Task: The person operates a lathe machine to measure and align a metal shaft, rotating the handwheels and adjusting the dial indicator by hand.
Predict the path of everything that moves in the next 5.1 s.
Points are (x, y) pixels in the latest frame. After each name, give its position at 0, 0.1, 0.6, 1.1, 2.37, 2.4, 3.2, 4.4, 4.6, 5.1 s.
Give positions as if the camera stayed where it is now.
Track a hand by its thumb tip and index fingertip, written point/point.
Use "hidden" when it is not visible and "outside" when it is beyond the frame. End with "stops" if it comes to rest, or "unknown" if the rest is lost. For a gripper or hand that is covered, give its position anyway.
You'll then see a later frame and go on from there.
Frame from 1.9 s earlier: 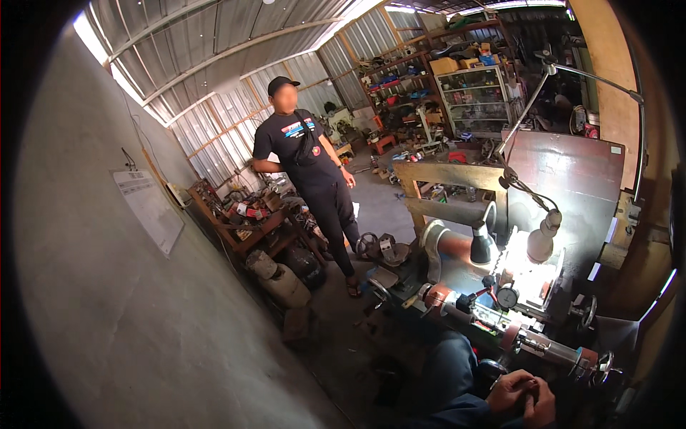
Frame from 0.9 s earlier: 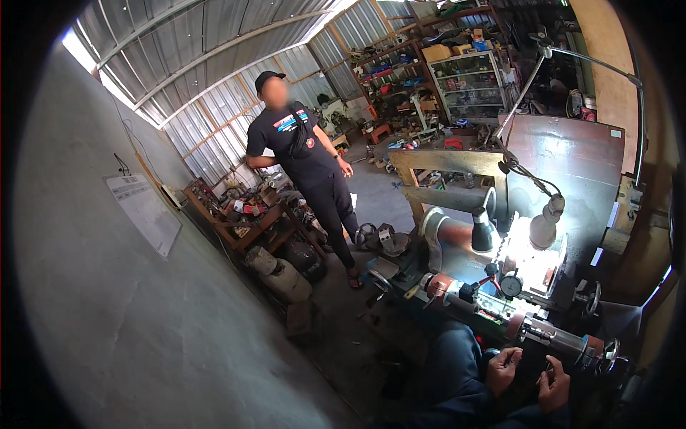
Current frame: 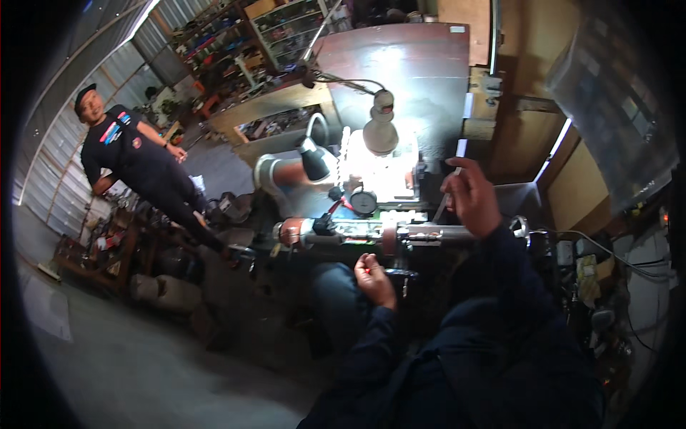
slim metal wrench: (445, 199) (430, 194) (407, 206) (408, 205) (407, 203) (407, 204) (415, 182) (408, 214) stops
left hand: (370, 257)/(369, 255) (370, 254)/(369, 251) (374, 245)/(368, 239) (375, 244)/(372, 240) (371, 243)/(373, 247) (371, 244)/(373, 248) (374, 242)/(377, 242) (358, 249)/(367, 254) (371, 249)/(378, 257) (374, 246)/(381, 254)
right hand: (455, 181)/(450, 166) (437, 174)/(432, 163) (406, 183)/(401, 176) (411, 185)/(405, 175) (407, 169)/(400, 186) (407, 168)/(400, 186) (414, 153)/(414, 172) (412, 194)/(403, 191) (412, 203)/(402, 198) (404, 201)/(396, 196)

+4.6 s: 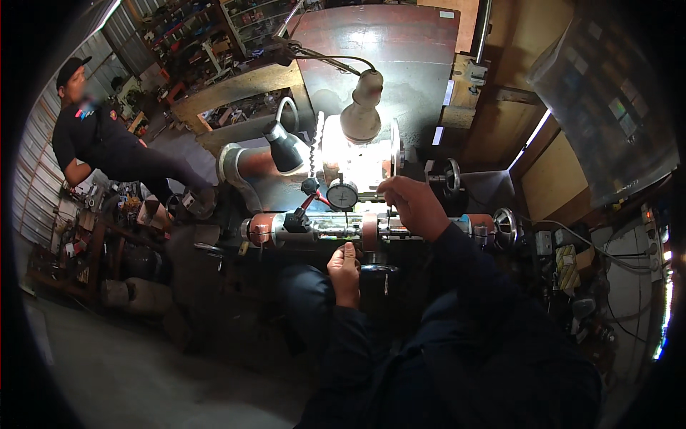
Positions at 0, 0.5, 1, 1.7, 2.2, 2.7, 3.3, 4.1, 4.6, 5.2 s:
left hand: (347, 243)/(355, 252) (351, 241)/(358, 249) (344, 236)/(351, 243) (329, 240)/(342, 241) (316, 254)/(323, 248) (305, 273)/(293, 269) (318, 283)/(302, 278) (327, 283)/(322, 281) (446, 302)/(448, 297) (429, 300)/(429, 295)
right hand: (394, 195)/(384, 190) (385, 193)/(376, 188) (383, 177)/(370, 168) (378, 160)/(377, 179) (375, 158)/(381, 173) (509, 191)/(509, 186) (503, 238)/(501, 235) (511, 204)/(507, 209) (520, 182)/(522, 174) (399, 220)/(396, 222)

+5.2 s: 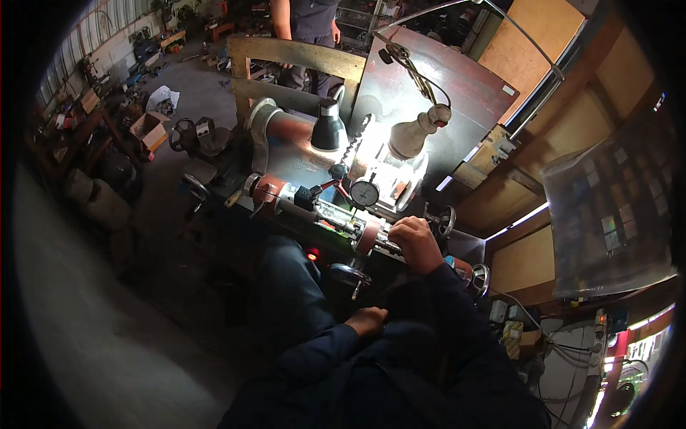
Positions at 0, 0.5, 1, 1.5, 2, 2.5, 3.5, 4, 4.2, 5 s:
right hand: (396, 237)/(393, 237) (393, 238)/(391, 238) (388, 233)/(392, 232) (387, 231)/(392, 232) (381, 229)/(390, 234) (379, 227)/(386, 230) (475, 287)/(476, 281) (472, 308)/(470, 302) (483, 295)/(481, 292) (467, 286)/(468, 281)

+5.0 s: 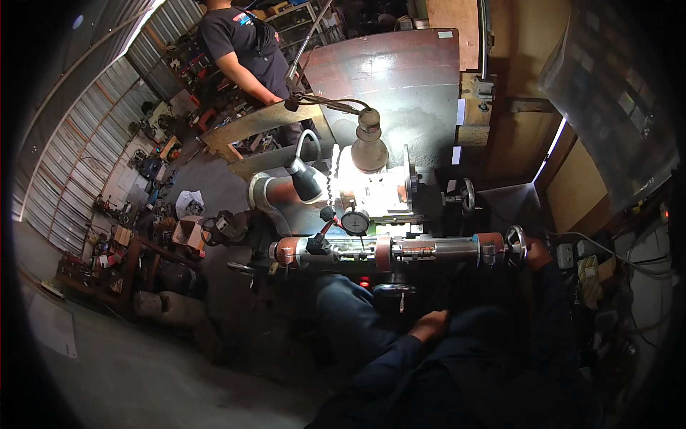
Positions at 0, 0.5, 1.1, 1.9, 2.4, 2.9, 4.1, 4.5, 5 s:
slim metal wrench: hidden hidden (399, 238) (401, 239) hidden hidden (444, 240) hidden hidden
left hand: (446, 318)/(444, 319) (447, 316)/(445, 318) (446, 319)/(446, 318) (449, 317)/(449, 317) (450, 317)/(450, 317) (450, 318)/(452, 316) (433, 332)/(430, 331) (432, 334)/(431, 332) (446, 330)/(444, 329)
right hand: (518, 248)/(518, 243) (431, 222)/(433, 219) (404, 238)/(404, 239) (407, 241)/(407, 240) (408, 239)/(407, 239) (401, 238)/(408, 236) (441, 235)/(443, 229) (522, 255)/(523, 247) (531, 268)/(530, 264)

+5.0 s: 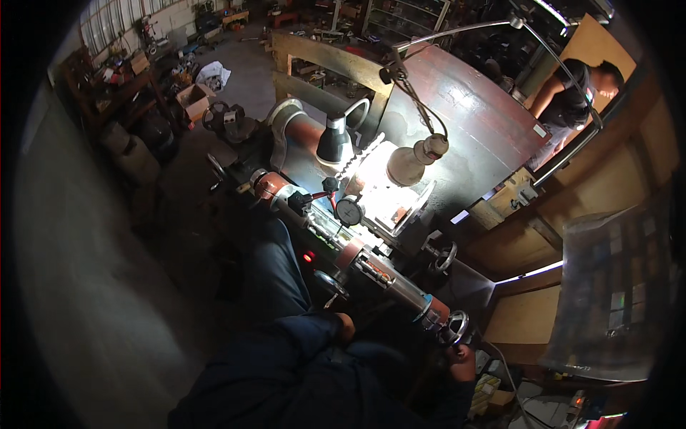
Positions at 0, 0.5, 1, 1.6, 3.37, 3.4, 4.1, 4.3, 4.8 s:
right hand: (449, 351)/(451, 347) (477, 333)/(473, 331) (461, 326)/(460, 324) (472, 343)/(467, 341) (432, 282)/(436, 277) (424, 280)/(429, 275) (461, 328)/(468, 326) (458, 331)/(467, 327) (469, 322)/(482, 316)

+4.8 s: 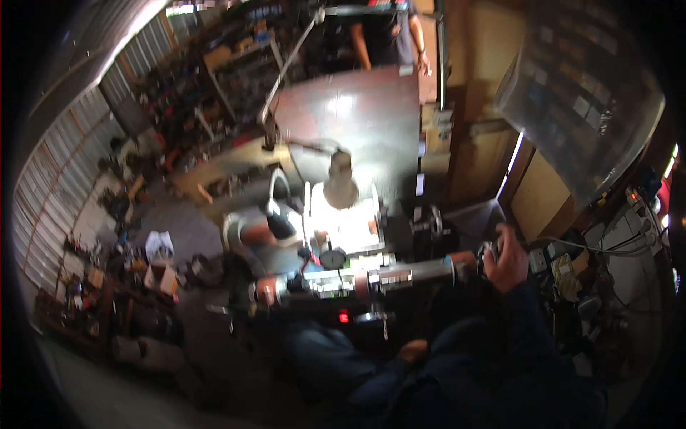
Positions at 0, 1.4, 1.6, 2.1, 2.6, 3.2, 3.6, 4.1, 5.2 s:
right hand: (491, 246)/(496, 231) (388, 266)/(382, 267) (384, 264)/(383, 265) (384, 264)/(382, 265) (384, 269)/(380, 266) (379, 267)/(380, 265) (377, 266)/(381, 265) (376, 256)/(380, 251) (514, 235)/(510, 239)

